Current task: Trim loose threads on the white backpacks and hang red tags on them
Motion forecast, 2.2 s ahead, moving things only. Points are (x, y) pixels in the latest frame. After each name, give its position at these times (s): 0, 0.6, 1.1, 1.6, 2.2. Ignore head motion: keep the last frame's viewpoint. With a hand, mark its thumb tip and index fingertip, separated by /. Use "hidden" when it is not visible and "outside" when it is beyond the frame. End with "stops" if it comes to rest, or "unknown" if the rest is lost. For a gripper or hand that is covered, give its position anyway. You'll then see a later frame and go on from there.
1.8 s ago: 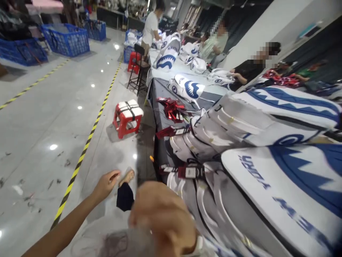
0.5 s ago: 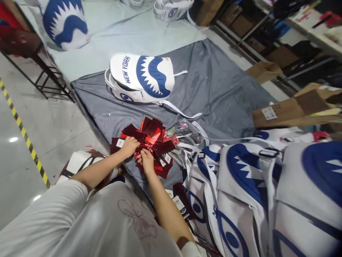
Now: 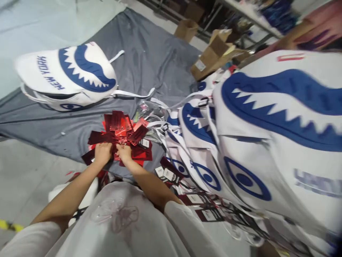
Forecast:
red hang tag with barcode label: hidden (118, 166) (201, 196) (225, 220) outside
left hand: (111, 148)/(111, 149) (113, 159)/(112, 159) (205, 189)/(205, 187) (235, 206)/(234, 202) (274, 236)/(268, 219)
right hand: (115, 144)/(116, 151) (124, 147)/(125, 151) (274, 232)/(296, 233) (282, 235)/(277, 218) outside

